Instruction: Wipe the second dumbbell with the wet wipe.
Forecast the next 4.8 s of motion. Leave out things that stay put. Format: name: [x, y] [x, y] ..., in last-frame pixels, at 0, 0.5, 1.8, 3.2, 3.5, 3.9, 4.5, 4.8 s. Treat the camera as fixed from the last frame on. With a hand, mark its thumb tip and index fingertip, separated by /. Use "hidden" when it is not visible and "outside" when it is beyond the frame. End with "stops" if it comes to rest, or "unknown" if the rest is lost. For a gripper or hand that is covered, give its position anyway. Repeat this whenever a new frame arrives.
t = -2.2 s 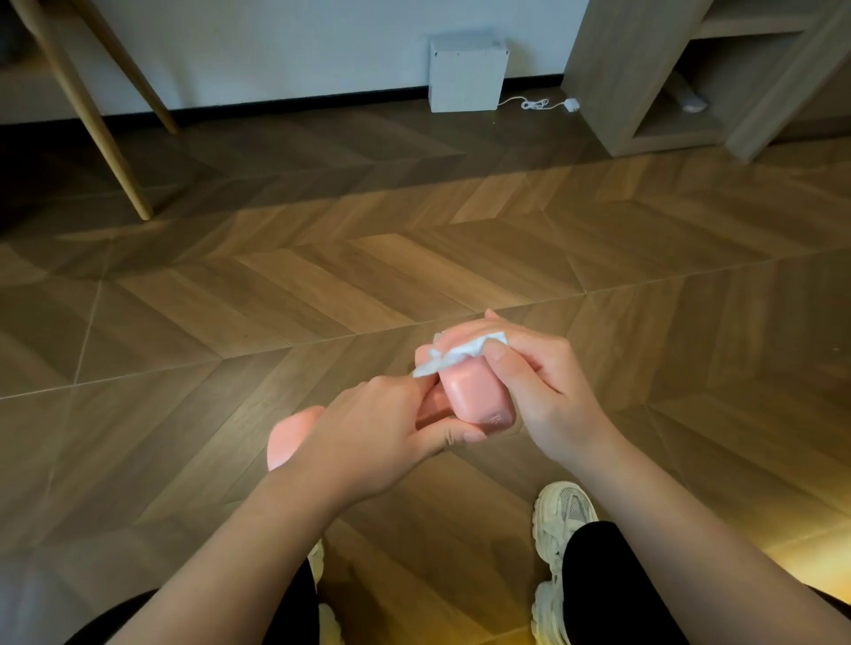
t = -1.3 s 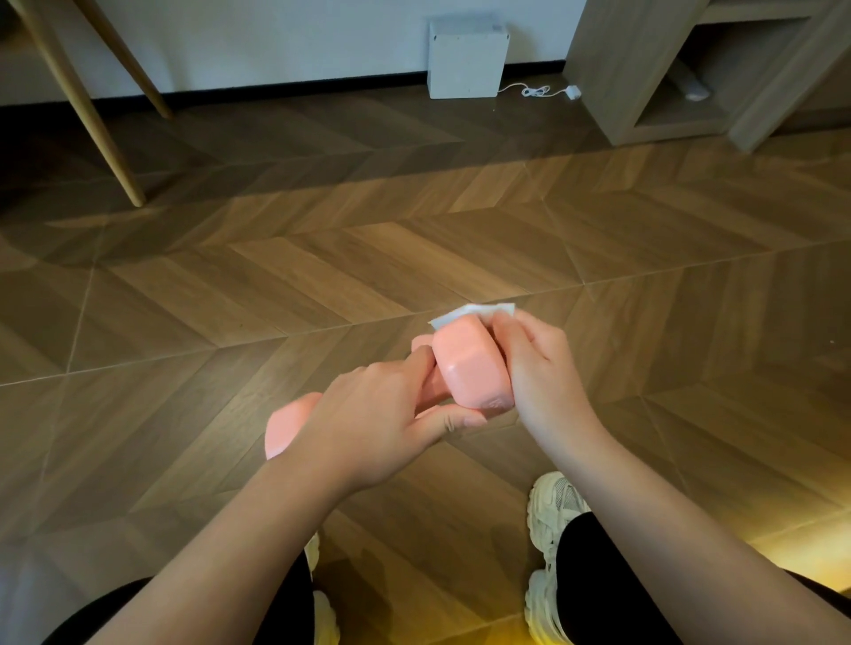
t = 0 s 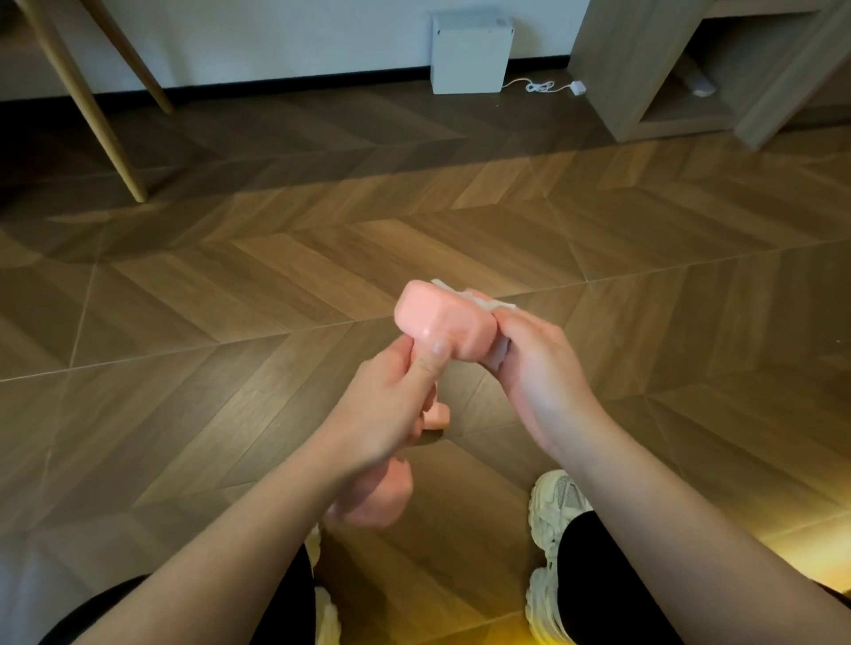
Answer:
pink dumbbell: [406, 406] [363, 395] [330, 329] [318, 322] [318, 328] [326, 311] [313, 319] [313, 322]
white wet wipe: [489, 311] [467, 354] [437, 346] [428, 326] [422, 327] [456, 325] [408, 328] [384, 321]
left hand: [452, 320]/[442, 370] [427, 424]/[417, 387] [344, 287]/[325, 313] [308, 269]/[297, 299] [306, 273]/[298, 301] [305, 244]/[312, 282] [303, 262]/[289, 292] [305, 266]/[289, 298]
right hand: [484, 314]/[450, 306] [428, 422]/[432, 370] [395, 409]/[405, 324] [401, 364]/[405, 310] [403, 369]/[407, 299] [399, 384]/[406, 306] [392, 384]/[401, 307] [385, 404]/[384, 322]

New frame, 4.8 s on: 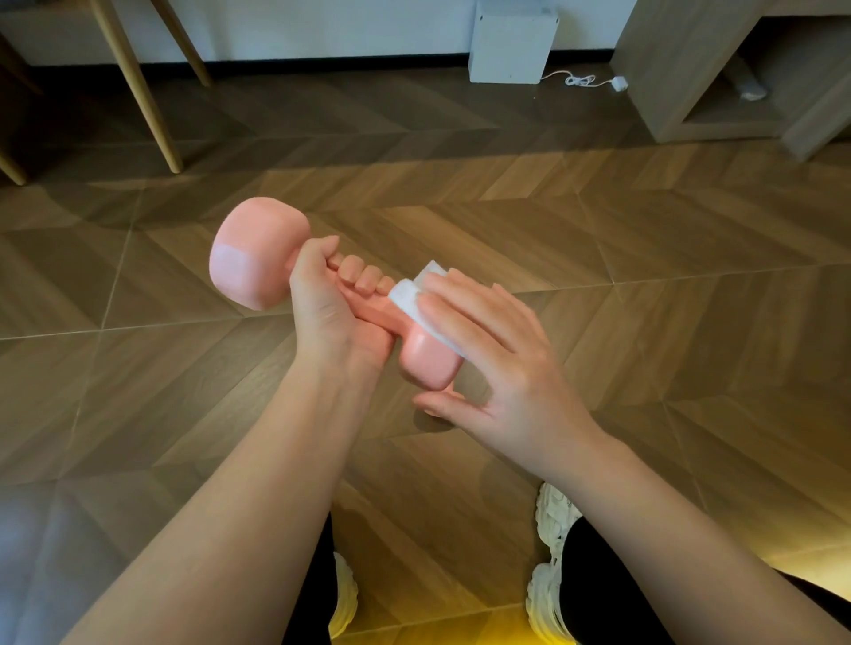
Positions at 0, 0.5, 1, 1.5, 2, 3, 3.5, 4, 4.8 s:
pink dumbbell: [351, 297] [348, 281] [356, 285] [377, 278] [357, 293] [397, 314] [389, 326] [405, 322] [405, 318]
white wet wipe: [423, 301] [457, 300] [457, 299] [491, 285] [424, 308] [460, 377] [457, 396] [463, 391] [463, 387]
left hand: [346, 241]/[331, 271] [337, 209]/[337, 252] [353, 224]/[337, 260] [363, 210]/[363, 243] [354, 237]/[339, 267] [429, 262]/[410, 286] [420, 272]/[405, 287] [444, 273]/[428, 291] [437, 271]/[424, 286]
right hand: [417, 383]/[423, 301] [403, 386]/[437, 278] [418, 367]/[446, 279] [424, 379]/[457, 273] [415, 375]/[430, 303] [442, 421]/[433, 366] [411, 432]/[437, 375] [413, 424]/[444, 374] [430, 421]/[445, 372]

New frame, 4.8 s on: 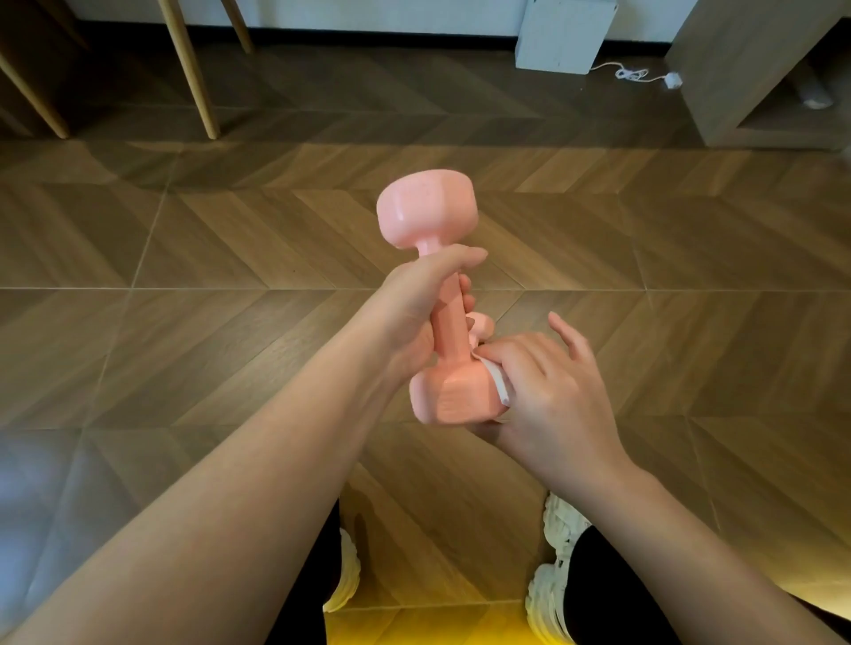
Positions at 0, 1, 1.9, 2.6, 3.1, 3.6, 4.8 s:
pink dumbbell: [445, 303] [439, 296] [440, 300] [442, 299] [447, 305] [444, 310] [450, 344]
white wet wipe: [497, 380] [499, 378] [496, 386] [504, 386] [497, 385] [495, 385] [556, 274]
left hand: [485, 258]/[470, 272] [479, 248]/[467, 264] [481, 262]/[469, 271] [496, 263]/[475, 274] [486, 266]/[469, 274] [494, 269]/[468, 283] [549, 343]/[496, 320]
right hand: [460, 411]/[480, 363] [456, 405]/[471, 356] [456, 416]/[472, 364] [453, 412]/[470, 361] [459, 405]/[480, 362] [456, 424]/[471, 371] [571, 289]/[531, 258]

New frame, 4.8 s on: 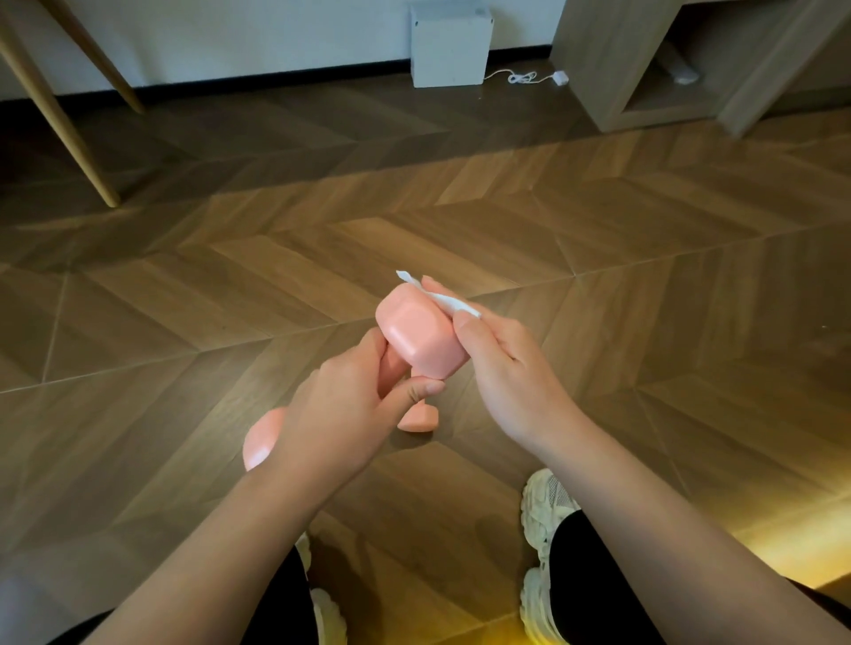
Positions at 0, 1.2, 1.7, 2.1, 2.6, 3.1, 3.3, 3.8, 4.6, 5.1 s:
pink dumbbell: [354, 390] [362, 399] [351, 391] [363, 394] [360, 418] [363, 549] [374, 527] [380, 514] [370, 458] [390, 392]
white wet wipe: [443, 298] [442, 308] [464, 320] [454, 296] [465, 315] [516, 426] [492, 421] [506, 406] [503, 455] [507, 504]
left hand: [446, 370]/[403, 352] [451, 400]/[413, 357] [408, 327]/[386, 341] [453, 392]/[412, 357] [460, 401]/[417, 363] [491, 538]/[435, 461] [501, 547]/[445, 447] [502, 538]/[448, 445] [406, 475]/[410, 436] [390, 415]/[396, 407]
right hand: [459, 311]/[417, 286] [462, 321]/[410, 303] [476, 321]/[422, 317] [465, 311]/[416, 297] [470, 329]/[419, 318] [518, 451]/[449, 411] [515, 448]/[446, 412] [522, 424]/[451, 401] [422, 496]/[440, 444] [468, 439]/[450, 417]

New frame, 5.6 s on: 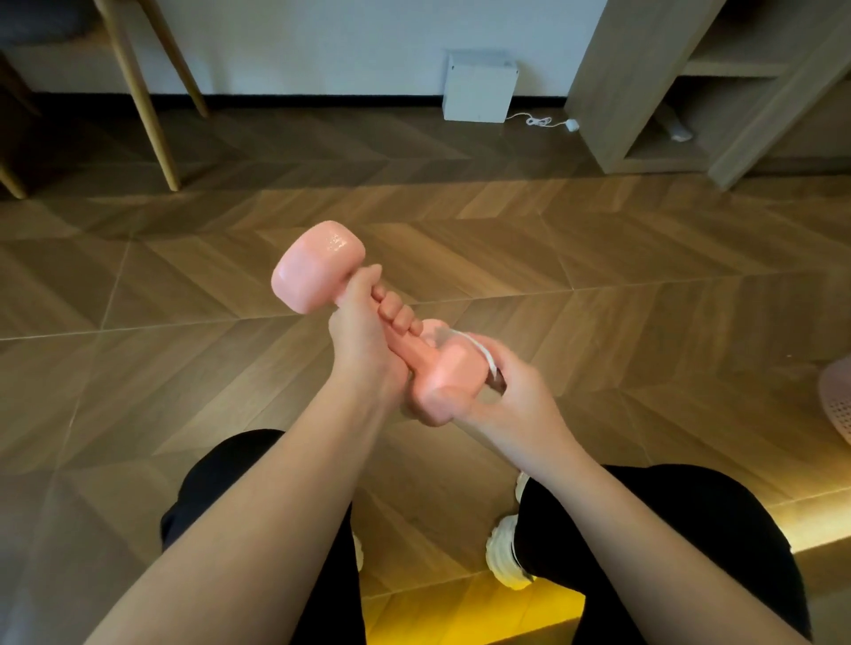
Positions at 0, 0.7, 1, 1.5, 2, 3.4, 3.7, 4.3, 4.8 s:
pink dumbbell: [386, 326] [375, 326] [375, 325] [372, 326] [391, 308] [364, 305] [366, 309] [383, 304] [361, 314]
white wet wipe: [480, 351] [472, 344] [465, 351] [452, 371] [480, 347] [473, 343] [453, 346] [496, 344] [476, 336]
left hand: [383, 272]/[374, 300] [372, 275]/[362, 301] [372, 274]/[362, 300] [374, 276]/[364, 302] [400, 243]/[393, 272] [365, 248]/[353, 277] [365, 246]/[356, 278] [376, 241]/[370, 268] [356, 258]/[344, 283]
right hand: [428, 401]/[442, 342] [433, 377]/[439, 326] [421, 401]/[448, 314] [423, 415]/[441, 330] [418, 408]/[423, 343] [427, 387]/[434, 319] [429, 382]/[448, 309] [433, 393]/[432, 323] [421, 397]/[430, 317]

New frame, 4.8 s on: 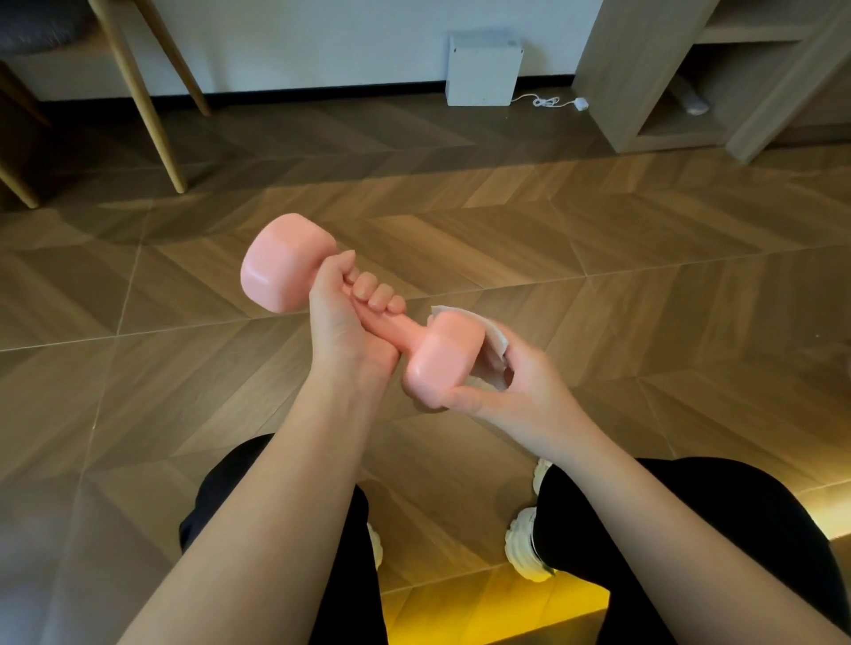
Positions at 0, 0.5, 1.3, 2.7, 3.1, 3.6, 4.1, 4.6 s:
pink dumbbell: [368, 314] [373, 317] [383, 313] [400, 320] [404, 319] [408, 323] [415, 316] [415, 320]
white wet wipe: [488, 332] [480, 337] [487, 329] [459, 377] [462, 391] [456, 389] [463, 384] [462, 384]
left hand: [360, 256]/[349, 283] [368, 264]/[355, 288] [377, 249]/[364, 280] [430, 276]/[393, 292] [439, 269]/[421, 280] [441, 275]/[423, 287] [441, 279]/[424, 282] [444, 273]/[429, 280]
right hand: [432, 399]/[439, 314] [435, 399]/[449, 312] [439, 381]/[451, 311] [418, 431]/[421, 358] [422, 422]/[443, 355] [432, 408]/[447, 363] [424, 406]/[454, 361] [426, 412]/[449, 360]

